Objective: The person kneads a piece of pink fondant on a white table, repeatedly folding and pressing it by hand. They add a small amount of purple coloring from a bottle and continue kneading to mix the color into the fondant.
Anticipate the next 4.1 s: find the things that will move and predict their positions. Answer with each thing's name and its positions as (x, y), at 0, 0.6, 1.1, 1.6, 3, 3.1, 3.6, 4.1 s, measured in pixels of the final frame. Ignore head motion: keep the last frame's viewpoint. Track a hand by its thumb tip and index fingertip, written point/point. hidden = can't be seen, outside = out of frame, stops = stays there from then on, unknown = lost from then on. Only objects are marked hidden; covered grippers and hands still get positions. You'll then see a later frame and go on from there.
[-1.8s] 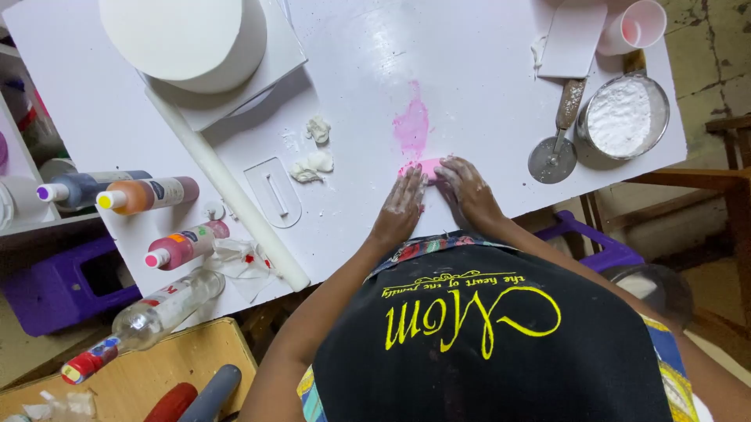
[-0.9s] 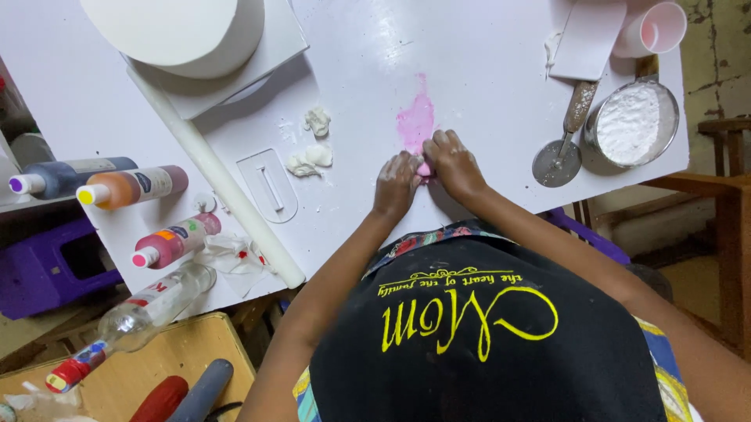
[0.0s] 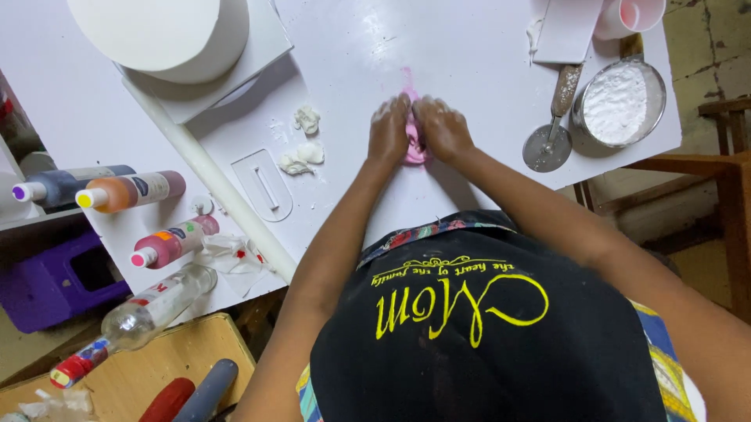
pink fondant: (414, 141) (422, 165) (431, 169) (414, 48) (405, 120) (413, 131) (408, 111) (417, 108)
left hand: (403, 123)/(403, 95) (426, 190)/(418, 158) (422, 179)/(428, 156) (404, 73)/(411, 33) (398, 145)/(403, 124) (403, 152)/(405, 143) (399, 97)/(404, 76) (414, 131)/(412, 96)
right hand: (422, 125)/(421, 113) (427, 185)/(429, 153) (444, 178)/(448, 172) (424, 57)/(424, 23) (429, 137)/(413, 114) (429, 154)/(426, 134) (409, 95)/(408, 80) (429, 106)/(428, 92)

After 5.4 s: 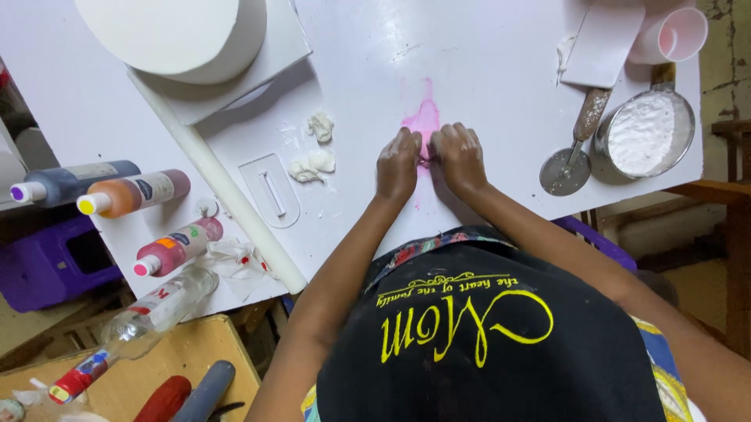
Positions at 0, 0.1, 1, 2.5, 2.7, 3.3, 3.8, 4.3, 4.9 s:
pink fondant: (424, 148) (427, 136) (441, 136) (434, 124) (425, 158) (442, 66) (366, 136) (384, 179) (437, 169)
left hand: (416, 147)/(417, 137) (413, 123)/(416, 115) (452, 155)/(438, 120) (433, 109)/(439, 87) (442, 195)/(441, 164) (455, 6)/outside (377, 130)/(364, 122) (403, 176)/(372, 162) (452, 199)/(426, 136)
right hand: (431, 146)/(437, 150) (434, 115)/(440, 117) (449, 113)/(447, 120) (442, 98)/(437, 74) (442, 186)/(439, 161) (622, 134)/(622, 121) (421, 185)/(422, 142) (436, 174)/(419, 149) (446, 168)/(439, 145)

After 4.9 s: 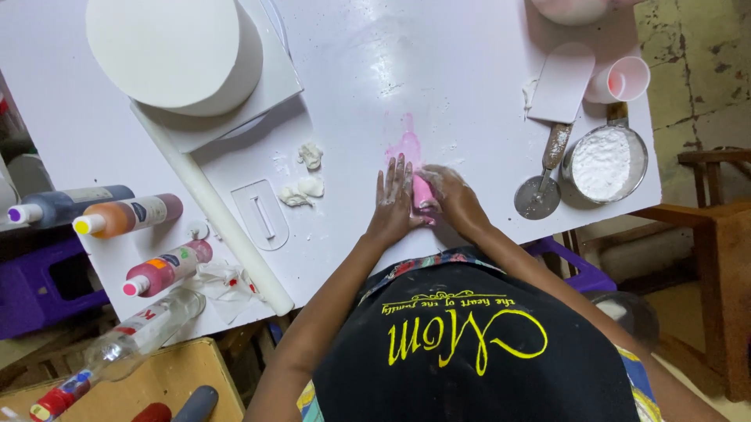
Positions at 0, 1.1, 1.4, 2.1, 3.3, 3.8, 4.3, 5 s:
pink fondant: (422, 193) (413, 148) (424, 131) (335, 115) (436, 188) (429, 154) (425, 190) (435, 191)
left hand: (436, 221)/(411, 163) (415, 147)/(411, 137) (413, 142)/(421, 114) (340, 124)/(325, 108) (425, 194)/(428, 177) (426, 153)/(425, 137) (419, 195)/(420, 173) (430, 213)/(425, 187)
right hand: (430, 192)/(424, 171) (423, 141)/(426, 138) (423, 138)/(429, 111) (367, 230)/(346, 211) (435, 199)/(435, 174) (440, 127)/(438, 125) (433, 190)/(434, 187) (447, 204)/(450, 177)

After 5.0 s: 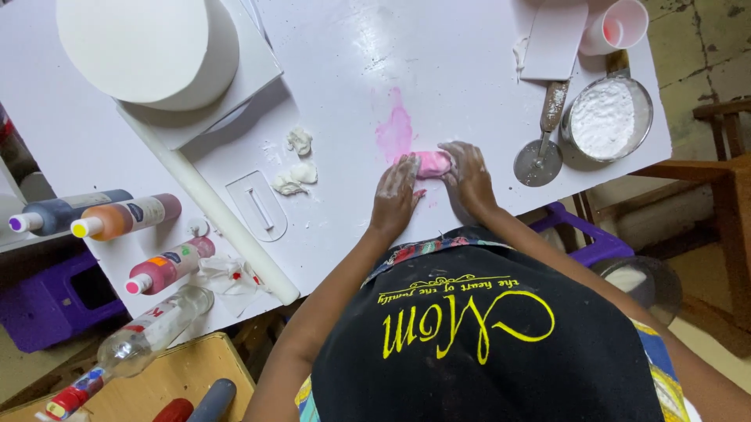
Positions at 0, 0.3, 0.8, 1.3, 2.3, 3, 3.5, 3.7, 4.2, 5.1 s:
pink fondant: (429, 164) (418, 143) (413, 156) (420, 157) (431, 148) (410, 168) (411, 144) (419, 159) (429, 116) (351, 186)
left hand: (425, 187)/(417, 161) (418, 160)/(406, 127) (414, 161)/(406, 136) (411, 180)/(409, 169) (423, 163)/(419, 134) (414, 181)/(406, 156) (407, 159)/(406, 136) (419, 171)/(419, 171) (442, 142)/(445, 114) (354, 189)/(346, 167)
right hand: (443, 177)/(444, 149) (433, 132)/(429, 133) (419, 139)/(424, 146) (426, 185)/(428, 164) (440, 154)/(436, 134) (420, 164)/(422, 166) (423, 151)/(413, 130) (428, 185)/(429, 171) (406, 203)/(424, 163) (377, 228)/(355, 209)

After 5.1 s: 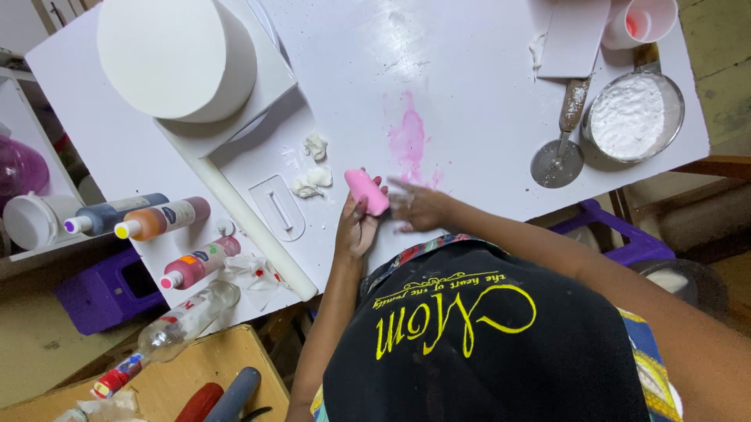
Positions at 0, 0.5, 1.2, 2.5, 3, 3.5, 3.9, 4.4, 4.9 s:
pink fondant: (366, 191) (434, 161) (420, 150) (437, 181) (430, 169) (423, 139) (431, 162) (427, 133) (430, 161)
left hand: (368, 194)/(361, 172) (441, 171)/(436, 142) (421, 156)/(417, 136) (441, 221)/(431, 184) (422, 172)/(421, 151) (423, 145)/(425, 98) (428, 181)/(424, 160) (425, 135)/(430, 94) (447, 200)/(436, 160)
right hand: (392, 231)/(370, 213) (449, 133)/(437, 142) (426, 138)/(431, 133) (455, 185)/(454, 163) (431, 165)/(436, 157) (435, 122)/(430, 96) (448, 181)/(437, 164) (442, 112)/(435, 91) (446, 179)/(448, 148)

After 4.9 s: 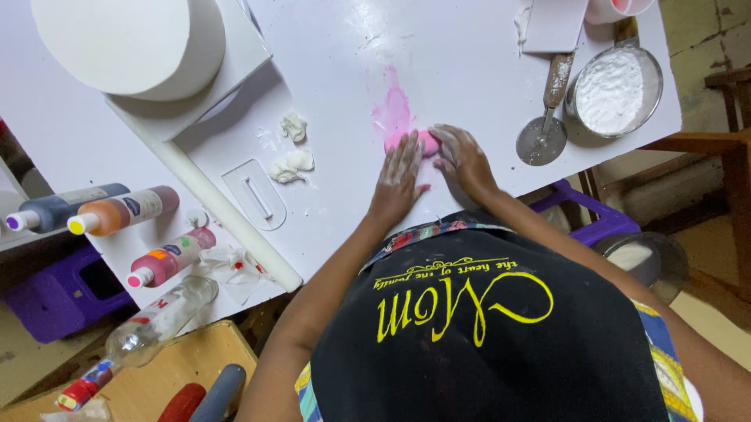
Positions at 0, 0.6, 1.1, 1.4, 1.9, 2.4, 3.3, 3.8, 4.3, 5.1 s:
pink fondant: (418, 144) (418, 155) (405, 116) (419, 143) (414, 124) (428, 149) (355, 154) (355, 154) (355, 154) (357, 137)
left hand: (435, 184)/(424, 142) (423, 175)/(413, 134) (395, 105)/(392, 64) (411, 161)/(407, 141) (412, 132)/(402, 99) (431, 168)/(408, 127) (353, 171)/(384, 160) (470, 185)/(478, 138) (429, 204)/(426, 165) (362, 144)/(347, 130)
right hand: (433, 163)/(435, 131) (414, 172)/(419, 128) (411, 99)/(401, 64) (427, 167)/(425, 156) (433, 121)/(418, 95) (450, 156)/(457, 123) (540, 94)/(543, 88) (488, 85)/(482, 78) (598, 84)/(596, 65) (400, 206)/(384, 171)

